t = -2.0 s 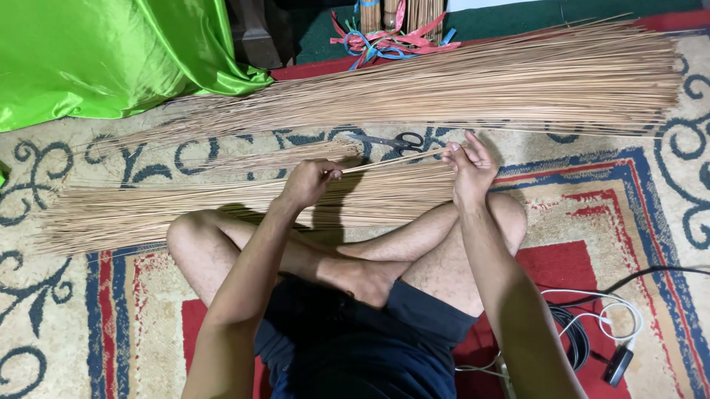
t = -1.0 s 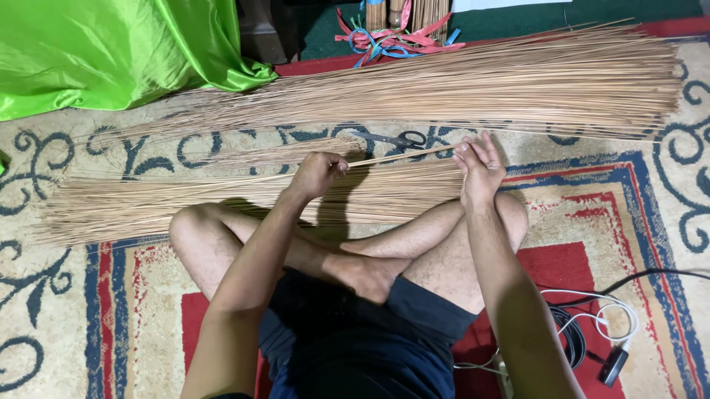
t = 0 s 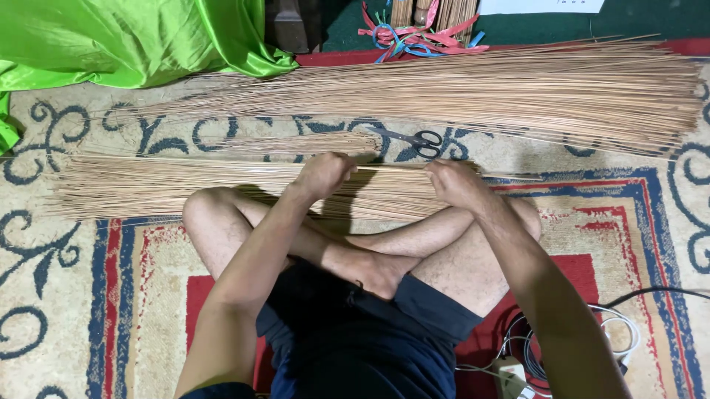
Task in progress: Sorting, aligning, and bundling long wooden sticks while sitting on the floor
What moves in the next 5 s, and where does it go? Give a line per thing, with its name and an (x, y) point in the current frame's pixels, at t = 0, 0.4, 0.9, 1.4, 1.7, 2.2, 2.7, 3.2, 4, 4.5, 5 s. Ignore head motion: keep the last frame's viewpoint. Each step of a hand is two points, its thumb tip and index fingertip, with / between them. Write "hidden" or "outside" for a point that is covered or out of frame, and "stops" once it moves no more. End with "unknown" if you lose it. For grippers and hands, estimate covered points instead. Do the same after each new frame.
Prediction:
black-handled scissors: (413, 140) (413, 140) (413, 140) (413, 140) (413, 140) (413, 140) (413, 140) (413, 140) (413, 139) (412, 132) (355, 136)
long thin wooden stick: (327, 166) (357, 166) (395, 172) (436, 171) (461, 184) (488, 177) (488, 191) (482, 191) (478, 181) (471, 185) (458, 181)
left hand: (344, 180)/(346, 178) (368, 178)/(370, 175) (360, 180)/(364, 179) (342, 180)/(345, 176) (378, 183)/(377, 180) (350, 181)/(351, 179) (373, 184)/(381, 170) (359, 168)/(360, 153) (352, 168)/(350, 155) (354, 162)/(357, 151) (354, 160)/(358, 153)
right hand: (432, 175)/(427, 175) (398, 174)/(395, 175) (406, 180)/(404, 182) (439, 178)/(438, 179) (396, 184)/(394, 186) (433, 178)/(433, 179) (385, 179)/(387, 184) (380, 175)/(378, 180) (430, 152)/(430, 141) (427, 146)/(434, 134) (376, 146)/(384, 132)

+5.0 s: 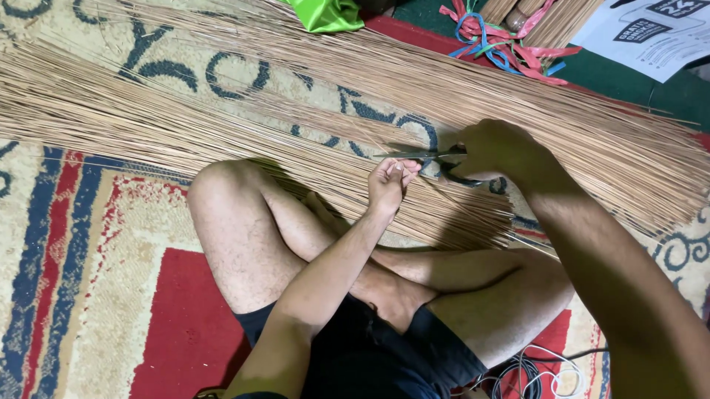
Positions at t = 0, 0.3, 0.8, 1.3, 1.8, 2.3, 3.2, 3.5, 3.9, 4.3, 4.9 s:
black-handled scissors: (435, 156) (430, 155) (429, 155) (423, 152) (424, 144) (464, 152) (457, 156) stops
long thin wooden stick: (510, 231) (507, 228) (507, 228) (505, 227) (511, 229) (524, 230) (518, 227) (520, 239) (487, 224) (475, 207) (447, 182)
left hand: (399, 165)/(407, 159) (399, 163)/(407, 159) (399, 163)/(407, 159) (398, 163)/(406, 158) (395, 162)/(402, 153) (393, 163)/(399, 153) (347, 148)/(355, 146) (412, 216)/(427, 200) (374, 197)/(382, 187) (427, 203)/(427, 190) (422, 173)/(415, 165)
right hand: (454, 176)/(462, 158) (444, 171)/(454, 156) (438, 173)/(449, 155) (434, 171)/(444, 152) (438, 162)/(448, 143) (476, 169)/(479, 158) (459, 204)/(451, 198) (439, 212)/(434, 209) (469, 219)/(464, 215) (453, 204)/(447, 198) (456, 195)/(450, 190)

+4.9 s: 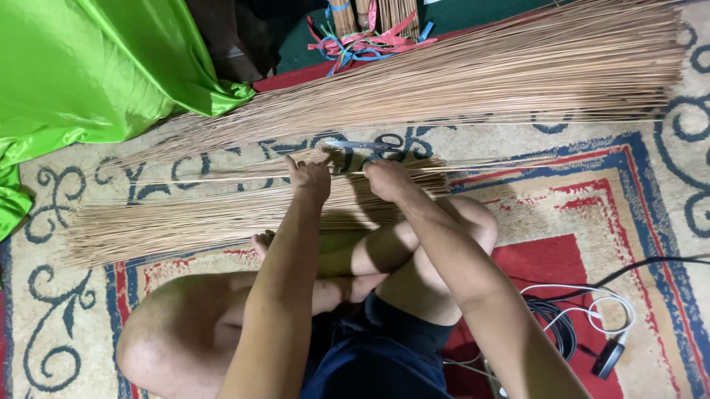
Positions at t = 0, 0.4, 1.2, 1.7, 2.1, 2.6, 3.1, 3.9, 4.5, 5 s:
long thin wooden stick: (355, 173) (308, 183) (247, 204) hidden hidden hidden hidden hidden hidden hidden
left hand: (322, 176)/(323, 173) (306, 186)/(308, 188) (268, 211)/(281, 198) (278, 208)/(283, 205) (301, 235)/(301, 227) (305, 253)/(291, 253) (307, 230)/(292, 231) (311, 236)/(294, 227) (304, 244)/(296, 231) (250, 167)/(249, 158)
right hand: (368, 180)/(367, 178) (362, 188)/(354, 184) (340, 197)/(338, 192) (360, 195)/(357, 193) (363, 198)/(361, 196) (347, 233)/(353, 228) (338, 228)/(342, 226) (345, 229)/(360, 224) (341, 223)/(355, 219) (309, 179)/(312, 177)

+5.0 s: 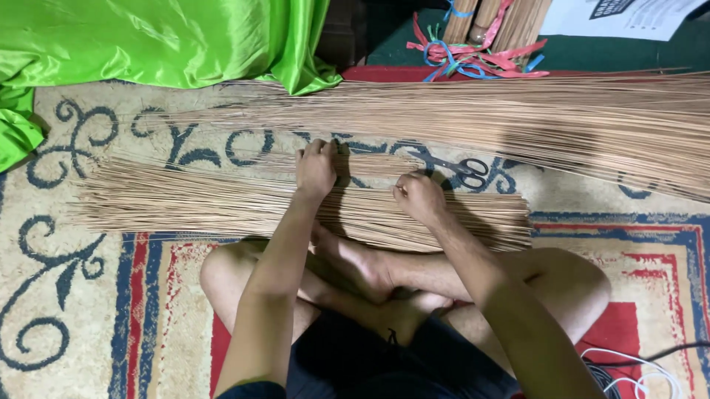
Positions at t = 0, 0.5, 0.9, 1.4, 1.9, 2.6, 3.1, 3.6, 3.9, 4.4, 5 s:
left hand: (331, 162)/(331, 152) (337, 162)/(331, 160) (341, 160)/(334, 155) (350, 172)/(346, 165) (381, 212)/(387, 206) (377, 231)/(384, 221) (403, 229)/(404, 227) (379, 229)/(378, 225) (378, 225)/(379, 223) (409, 231)/(415, 228) (381, 223)/(385, 223)
right hand: (395, 190)/(397, 189) (390, 150)/(391, 146) (389, 147)/(392, 144) (394, 153)/(397, 143) (427, 222)/(423, 215) (445, 223)/(444, 220) (418, 227)/(417, 222) (436, 227)/(435, 222) (437, 225)/(436, 220) (428, 232)/(425, 229) (473, 225)/(473, 218)

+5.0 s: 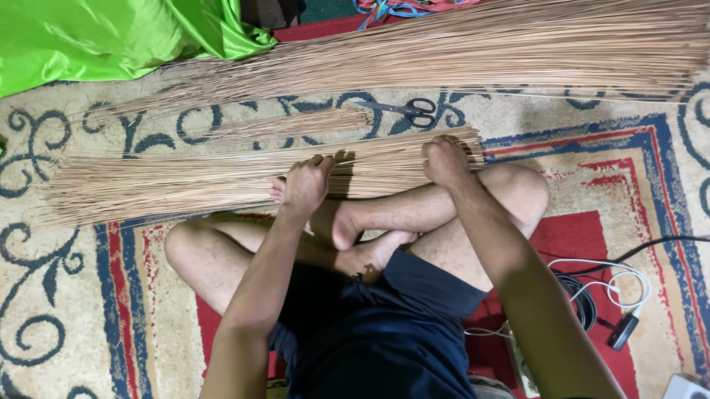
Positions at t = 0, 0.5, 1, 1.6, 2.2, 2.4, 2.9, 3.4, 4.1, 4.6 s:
long thin wooden stick: (266, 174) (264, 172) (240, 172) (230, 189) (238, 198) (224, 204) (176, 188) (176, 180) (218, 157) (287, 165)
left hand: (324, 171)/(328, 170) (335, 163)/(341, 161) (338, 162)/(345, 157) (357, 161)/(365, 159) (364, 165)/(365, 169) (362, 162)/(364, 168) (321, 142)/(322, 140) (295, 150)/(300, 147) (309, 146)/(320, 143) (339, 161)/(343, 157)
right hand: (424, 163)/(423, 157) (423, 158)/(421, 156) (418, 155)/(414, 150) (428, 143)/(441, 127) (431, 143)/(440, 134) (429, 140)/(441, 130) (359, 131)/(350, 110) (364, 126)/(361, 125) (342, 132)/(345, 135) (369, 156)/(365, 156)

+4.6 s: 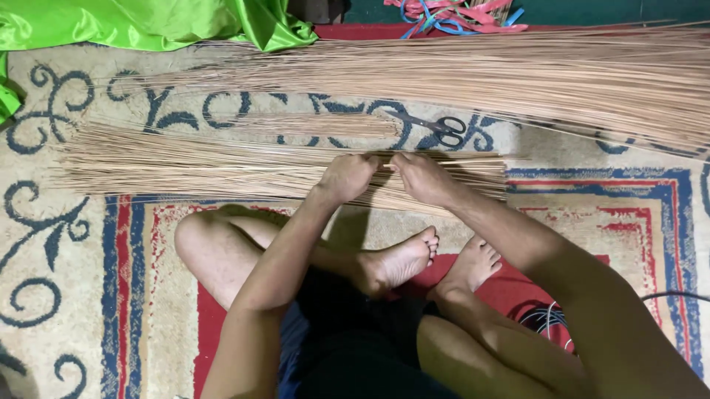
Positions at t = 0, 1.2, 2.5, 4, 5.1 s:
black-handled scissors: (434, 126) (434, 126) (434, 126) (434, 126) (419, 120)
long thin wooden stick: (316, 168) (408, 173) (482, 185) (506, 195) (495, 186)
left hand: (369, 171)/(372, 168) (380, 183)/(389, 177) (389, 183)/(396, 180) (370, 165)/(370, 158) (369, 151)/(363, 142)
right hand: (400, 171)/(396, 171) (419, 180)/(417, 179) (412, 186)/(410, 186) (389, 173)/(388, 177) (428, 148)/(434, 122)

